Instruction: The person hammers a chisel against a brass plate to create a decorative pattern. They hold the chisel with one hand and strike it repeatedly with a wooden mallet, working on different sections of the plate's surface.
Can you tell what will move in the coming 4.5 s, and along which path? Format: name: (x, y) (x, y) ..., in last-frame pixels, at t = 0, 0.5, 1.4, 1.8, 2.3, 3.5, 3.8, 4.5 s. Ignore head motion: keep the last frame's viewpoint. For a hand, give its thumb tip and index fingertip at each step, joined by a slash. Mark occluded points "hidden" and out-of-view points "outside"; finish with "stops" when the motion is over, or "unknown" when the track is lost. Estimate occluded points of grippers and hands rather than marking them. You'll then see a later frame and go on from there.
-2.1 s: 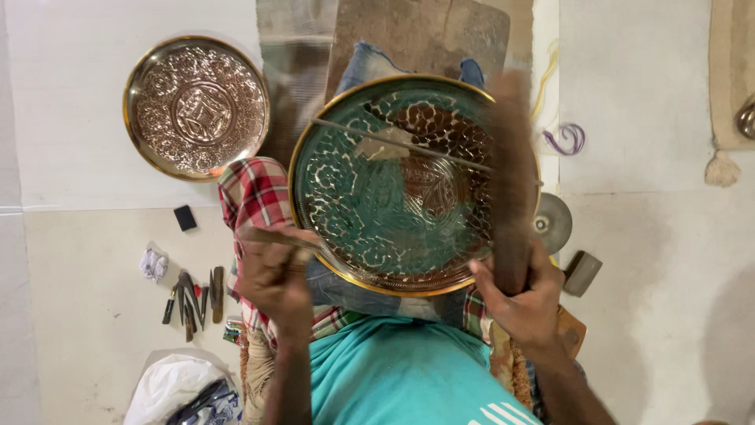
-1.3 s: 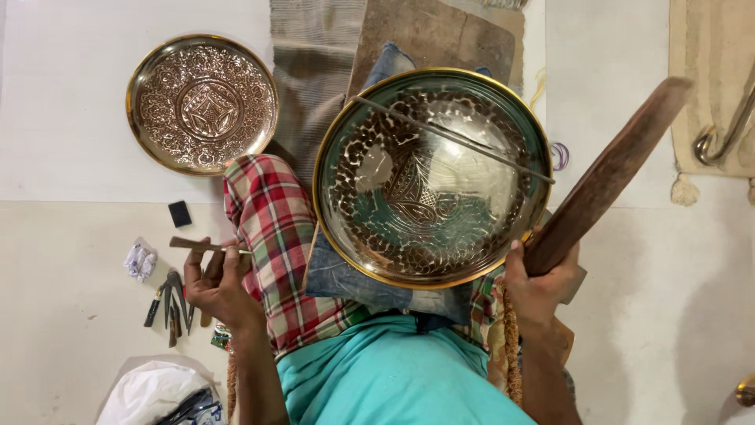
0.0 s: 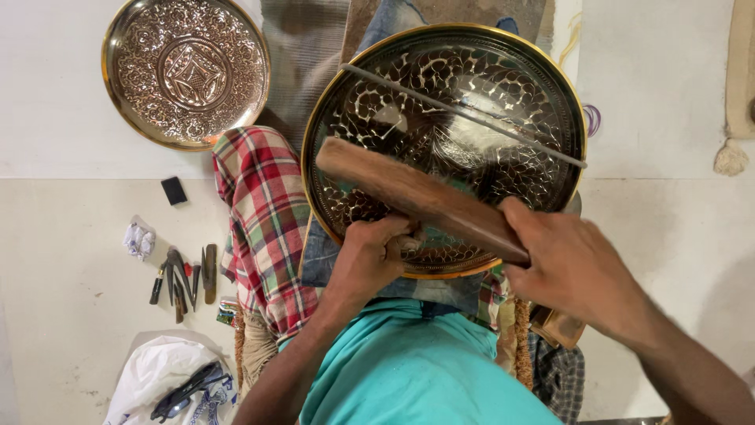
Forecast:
wooden mallet stick: (422, 198) (461, 128) (420, 192) (460, 141) (428, 193) (441, 205) (484, 189) (482, 215)
small metal chisel: (410, 231) (427, 218) (415, 229) (428, 222) (418, 228) (420, 231) (434, 226) (436, 226)
right hand: (513, 266)/(511, 232) (500, 234)/(521, 212) (498, 269)/(500, 224) (493, 241)/(509, 219) (489, 272)/(493, 236) (489, 281)/(494, 243) (497, 268)/(512, 239) (487, 283)/(503, 255)

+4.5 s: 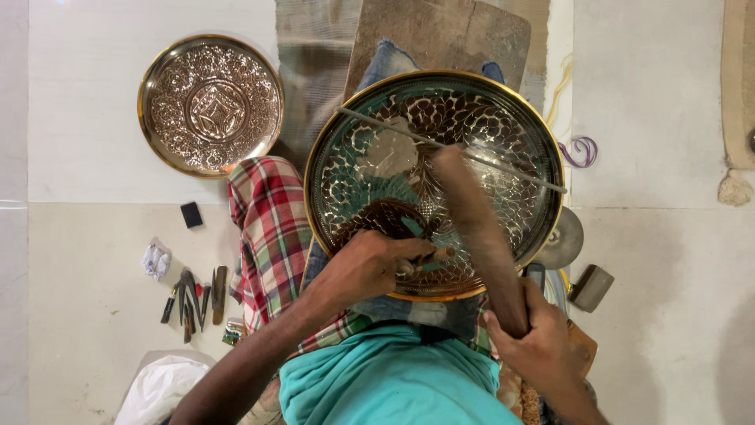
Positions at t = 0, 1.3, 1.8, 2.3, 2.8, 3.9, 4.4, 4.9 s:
wooden mallet stick: (483, 242) (500, 259) (479, 257) (445, 245) (457, 235) (474, 245) (461, 252) (475, 259)
small metal chisel: (436, 253) (433, 264) (427, 259) (416, 254) (425, 254) (428, 258) (421, 258) (436, 242)
left hand: (387, 272)/(434, 249) (393, 270)/(437, 252) (384, 264)/(424, 249) (381, 265)/(420, 244) (378, 264)/(421, 248) (378, 267)/(425, 246) (380, 258)/(415, 242) (387, 252)/(433, 232)
right hand: (489, 311)/(505, 283) (478, 323)/(498, 297) (471, 332)/(494, 303) (490, 324)/(499, 288) (477, 313)/(497, 290) (479, 314)/(507, 284) (471, 326)/(491, 307) (447, 333)/(467, 324)

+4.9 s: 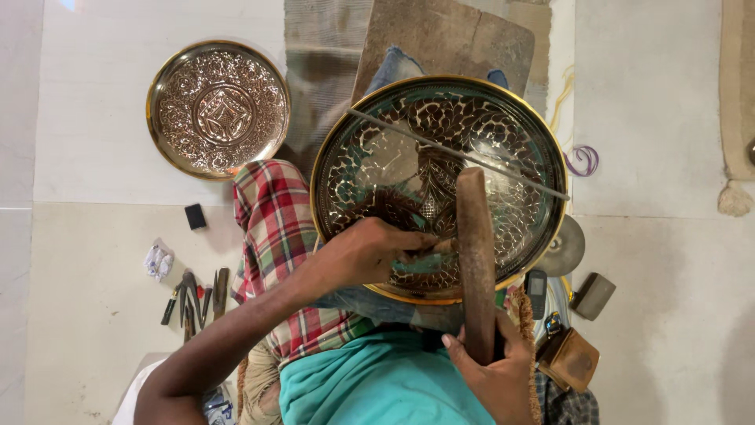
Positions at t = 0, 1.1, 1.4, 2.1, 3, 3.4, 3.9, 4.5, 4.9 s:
wooden mallet stick: (477, 264) (494, 239) (463, 236) (466, 236) (570, 260) (504, 248) (530, 261) (472, 247) (466, 218)
left hand: (390, 256)/(436, 236) (393, 261)/(429, 240) (393, 264)/(430, 242) (388, 259)/(428, 240) (398, 264)/(432, 242) (398, 261)/(434, 239) (404, 263)/(435, 242) (387, 249)/(424, 230) (394, 253)/(431, 231)
right hand: (449, 339)/(468, 330) (470, 305)/(490, 281) (472, 312)/(490, 292) (474, 311)/(494, 291) (486, 301)/(508, 287) (480, 309)/(498, 293) (483, 307)/(504, 292) (462, 321)/(488, 296) (477, 297)/(497, 278)

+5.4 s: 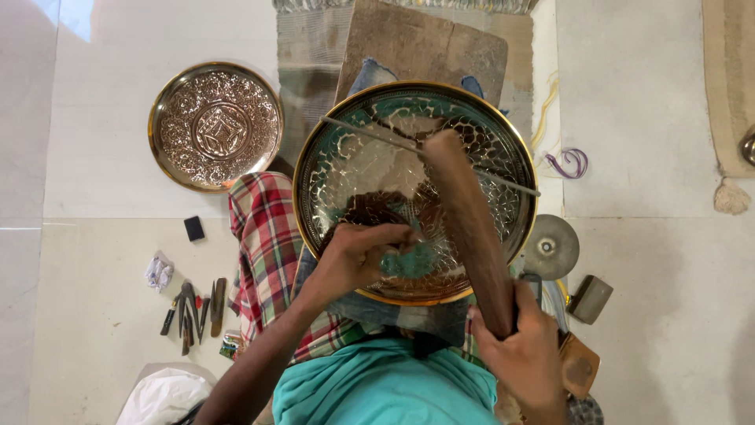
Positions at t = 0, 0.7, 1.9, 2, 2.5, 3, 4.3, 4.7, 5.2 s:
wooden mallet stick: (471, 234) (430, 209) (426, 189) (400, 217) (426, 209) (430, 213) (426, 180) (395, 216) (391, 222)
small metal chisel: (409, 242) (406, 246) (408, 247) (396, 251) (398, 236) (411, 253) (410, 248) (396, 252) (394, 255)
left hand: (392, 256)/(417, 232) (377, 255)/(408, 238) (379, 275)/(408, 239) (379, 276)/(406, 240) (384, 252)/(403, 228) (380, 259)/(409, 247) (378, 265)/(412, 240) (377, 256)/(409, 238) (378, 256)/(406, 243)
right hand: (477, 313)/(493, 297) (455, 290)/(473, 249) (464, 275)/(474, 246) (465, 299)/(466, 247) (451, 289)/(463, 261) (454, 295)/(468, 259) (466, 270)/(479, 250) (473, 290)/(470, 243) (486, 283)/(473, 244)

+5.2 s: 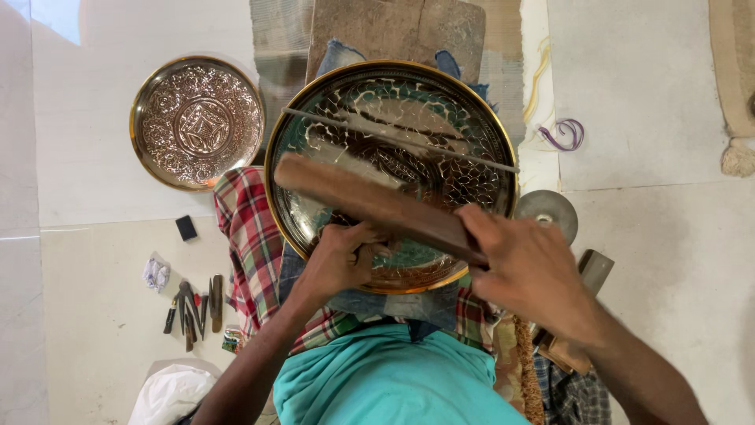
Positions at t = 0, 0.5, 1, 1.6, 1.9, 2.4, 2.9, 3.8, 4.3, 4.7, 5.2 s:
wooden mallet stick: (381, 208) (383, 187) (387, 171) (376, 202) (379, 189) (382, 202) (388, 199) (465, 206) (381, 193) (378, 180) (380, 217)
small metal chisel: (387, 241) (392, 233) (398, 229) (389, 238) (390, 234) (388, 238) (390, 236) (404, 240) (391, 242) (394, 245) (396, 253)
left hand: (372, 244)/(398, 229) (365, 243)/(396, 225) (368, 245)/(395, 226) (367, 241)/(396, 226) (367, 241)/(397, 226) (374, 251)/(398, 226) (366, 245)/(395, 228) (390, 268)/(400, 241) (386, 269)/(392, 244) (387, 273)/(395, 246) (385, 273)/(393, 250)
right hand: (481, 264)/(465, 225) (475, 267)/(469, 228) (463, 260)/(468, 231) (464, 265)/(461, 224) (458, 266)/(462, 228) (462, 274)/(458, 227) (468, 271)/(467, 225) (456, 290)/(471, 265) (453, 262)/(445, 215) (466, 250)/(447, 204) (487, 262)/(468, 217)

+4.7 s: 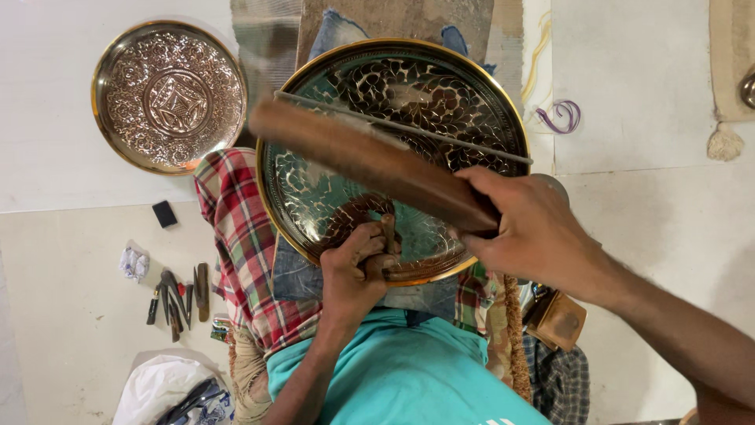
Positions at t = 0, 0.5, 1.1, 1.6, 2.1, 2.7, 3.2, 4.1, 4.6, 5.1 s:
wooden mallet stick: (374, 165) (375, 203) (378, 157) (376, 175) (396, 120) (382, 171) (383, 198) (378, 190) (406, 119) (386, 191)
small metal chisel: (388, 230) (389, 239) (389, 231) (392, 231) (401, 233) (400, 229) (399, 238) (404, 233) (406, 227) (400, 233)
right hand: (465, 238)/(446, 191) (484, 249)/(466, 203) (466, 240)/(468, 204) (474, 255)/(473, 223) (460, 226)/(462, 195) (466, 248)/(469, 208) (481, 257)/(469, 218) (486, 241)/(475, 200) (471, 227)/(475, 191) (477, 258)/(463, 213)

